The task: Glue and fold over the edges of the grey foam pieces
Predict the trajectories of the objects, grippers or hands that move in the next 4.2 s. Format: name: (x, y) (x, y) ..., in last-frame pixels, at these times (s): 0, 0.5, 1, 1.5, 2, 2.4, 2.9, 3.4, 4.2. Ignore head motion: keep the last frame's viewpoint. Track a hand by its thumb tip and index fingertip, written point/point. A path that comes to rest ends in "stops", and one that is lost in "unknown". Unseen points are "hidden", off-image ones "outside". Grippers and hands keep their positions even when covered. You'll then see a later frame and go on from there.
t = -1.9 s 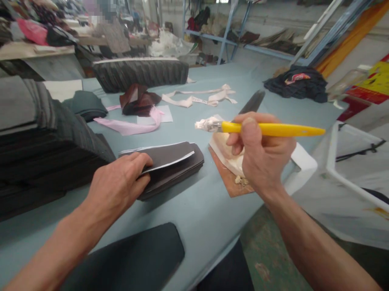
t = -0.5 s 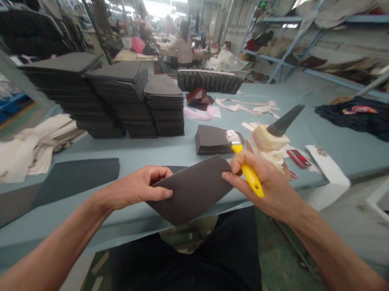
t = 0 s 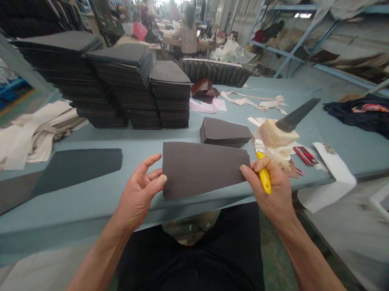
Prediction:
yellow-handled glue brush: (263, 167) (254, 156) (238, 165) (237, 166) (231, 165) (231, 164) (233, 161) stops
grey tapered foam piece: (204, 169) (206, 156) (199, 171) stops
left hand: (171, 173)/(162, 156) (181, 159)/(174, 148) (176, 175)/(175, 166) (175, 175)/(176, 168) (174, 172)/(176, 167) (176, 172)/(174, 166) (170, 175)/(172, 169) stops
right hand: (241, 167)/(254, 174) (232, 158)/(245, 161) (222, 171)/(233, 172) (224, 172)/(233, 171) (217, 171)/(231, 168) (218, 171)/(229, 167) stops

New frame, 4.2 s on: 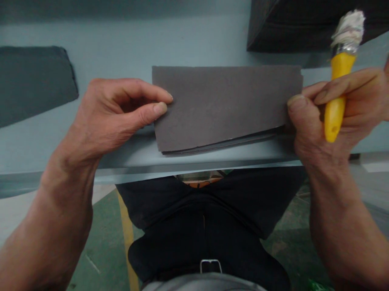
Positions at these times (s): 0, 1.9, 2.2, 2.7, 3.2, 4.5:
yellow-handled glue brush: (340, 77) (339, 83) (342, 84) (344, 86) (335, 88) (332, 89)
grey tapered foam piece: (226, 104) (213, 104) (216, 106) (218, 108) stops
left hand: (167, 109)/(170, 99) (161, 95)/(153, 84) (165, 98)/(162, 89) (172, 102)/(162, 90) (173, 104)/(162, 93) (173, 110)/(171, 101)
right hand: (282, 105)/(302, 105) (285, 104)/(305, 107) (289, 103)/(310, 108) (293, 105)/(306, 109) (289, 106)/(306, 109) (285, 107)/(303, 108)

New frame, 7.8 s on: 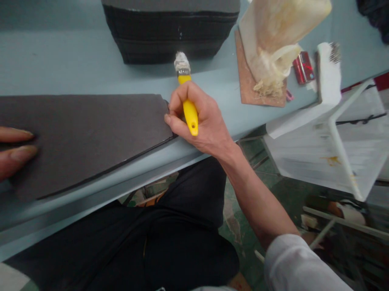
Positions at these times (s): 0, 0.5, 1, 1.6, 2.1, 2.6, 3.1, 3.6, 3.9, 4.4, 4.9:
yellow-handled glue brush: (187, 94) (186, 92) (186, 92) (194, 111) (191, 115) (194, 113) (192, 112) (192, 113) (160, 114) (145, 122) (142, 123)
grey tapered foam piece: (88, 141) (87, 142) (98, 142) (105, 143) (111, 141) (113, 140) (117, 134) (121, 133) (113, 131) (112, 129) (101, 128)
right hand: (163, 117)/(173, 114) (168, 122)/(171, 118) (170, 124)/(170, 121) (171, 124)/(175, 123) (172, 125)/(173, 127) (170, 125)/(177, 123) (170, 124)/(174, 121) (171, 123)/(175, 123) (123, 141)/(125, 138) (124, 137)/(120, 130) (118, 137)/(116, 127)

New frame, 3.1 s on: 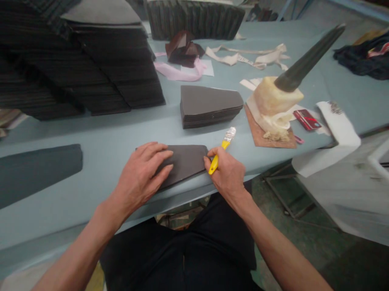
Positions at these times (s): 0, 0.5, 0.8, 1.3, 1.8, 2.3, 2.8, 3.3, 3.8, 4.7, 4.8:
yellow-handled glue brush: (221, 151) (222, 152) (207, 154) (194, 157) (193, 157) (204, 162) (252, 99) (240, 99) (240, 101) (253, 81) (242, 83)
grey tapered foam piece: (177, 163) (179, 163) (178, 161) (175, 160) (171, 160) (165, 167) stops
left hand: (168, 168)/(170, 156) (177, 169)/(181, 159) (177, 169)/(181, 159) (173, 169)/(177, 156) (170, 169)/(172, 152) (206, 120)/(199, 104) (212, 120)/(208, 104) (219, 116)/(206, 102) (216, 118)/(206, 106) (193, 96)/(202, 99) (193, 96)/(203, 99)
right hand: (207, 158)/(209, 157) (208, 158)/(210, 158) (188, 166)/(190, 165) (182, 165)/(182, 161) (181, 164)/(181, 159) (189, 165)/(191, 162) (234, 116)/(229, 112) (226, 115)/(224, 111) (230, 119)/(225, 111) (266, 60)/(238, 81) (250, 64)/(228, 85)

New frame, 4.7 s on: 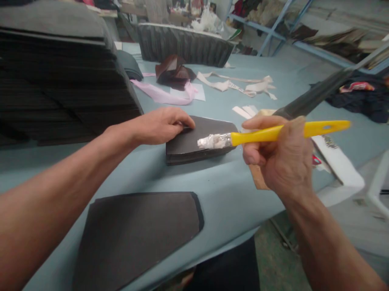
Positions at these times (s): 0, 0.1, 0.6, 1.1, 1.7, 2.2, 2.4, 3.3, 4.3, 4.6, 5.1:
yellow-handled glue brush: (270, 134) (252, 133) (207, 128) (209, 126) (222, 125) (269, 116) (283, 114) (226, 83) (192, 91) (201, 93) (186, 87)
left hand: (183, 129)/(194, 131) (182, 129)/(195, 130) (183, 132)/(195, 133) (186, 131)/(197, 132) (180, 128)/(193, 131) (185, 126)/(190, 128) (189, 127)/(190, 128) (191, 134)/(194, 141) (203, 146)/(197, 139) stops
right hand: (299, 113)/(244, 127) (269, 113)/(230, 129) (191, 122)/(195, 136) (191, 123)/(197, 137) (203, 129)/(206, 140) (247, 117)/(249, 129) (263, 115)/(269, 130) (213, 73)/(220, 96) (174, 83)/(185, 98) (186, 87)/(194, 100) (167, 76)/(180, 96)

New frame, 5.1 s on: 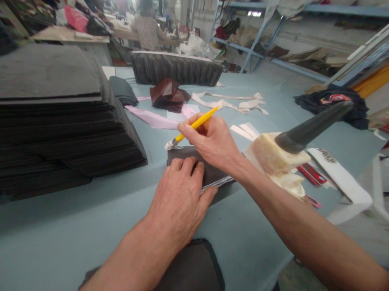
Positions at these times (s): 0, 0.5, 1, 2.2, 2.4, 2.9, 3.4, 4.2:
yellow-handled glue brush: (192, 128) (195, 126) (220, 127) (259, 130) (267, 131) (280, 130) (277, 132) (305, 131)
left hand: (213, 186)/(203, 171) (213, 186)/(203, 171) (214, 185)/(203, 168) (222, 194)/(205, 168) (221, 194)/(204, 167) (220, 194)/(200, 164) (217, 194)/(198, 162) (214, 194)/(198, 165)
right hand: (172, 121)/(185, 134) (177, 123)/(189, 134) (204, 125)/(213, 136) (246, 129)/(249, 138) (254, 131)/(260, 142) (266, 125)/(265, 135) (264, 129)/(268, 142) (286, 129)/(289, 141)

